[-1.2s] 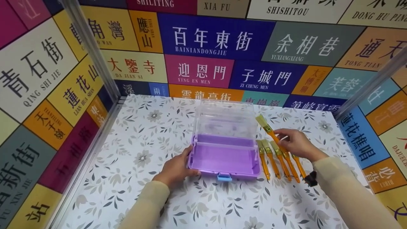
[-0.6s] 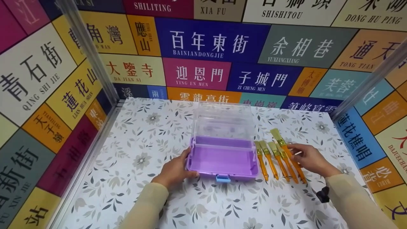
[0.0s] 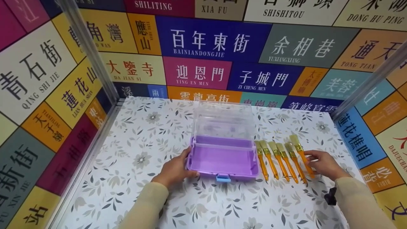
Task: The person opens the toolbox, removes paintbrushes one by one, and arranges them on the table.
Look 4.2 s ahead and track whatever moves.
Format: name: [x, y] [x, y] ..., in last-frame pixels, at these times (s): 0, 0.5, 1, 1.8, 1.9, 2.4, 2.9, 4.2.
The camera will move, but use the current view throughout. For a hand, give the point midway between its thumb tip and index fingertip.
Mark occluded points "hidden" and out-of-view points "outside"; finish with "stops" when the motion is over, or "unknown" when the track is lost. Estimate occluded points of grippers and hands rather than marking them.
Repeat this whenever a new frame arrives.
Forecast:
right hand: [307, 156] [311, 159] [309, 161] [309, 162] [309, 162] [310, 163] [310, 163] [273, 137]

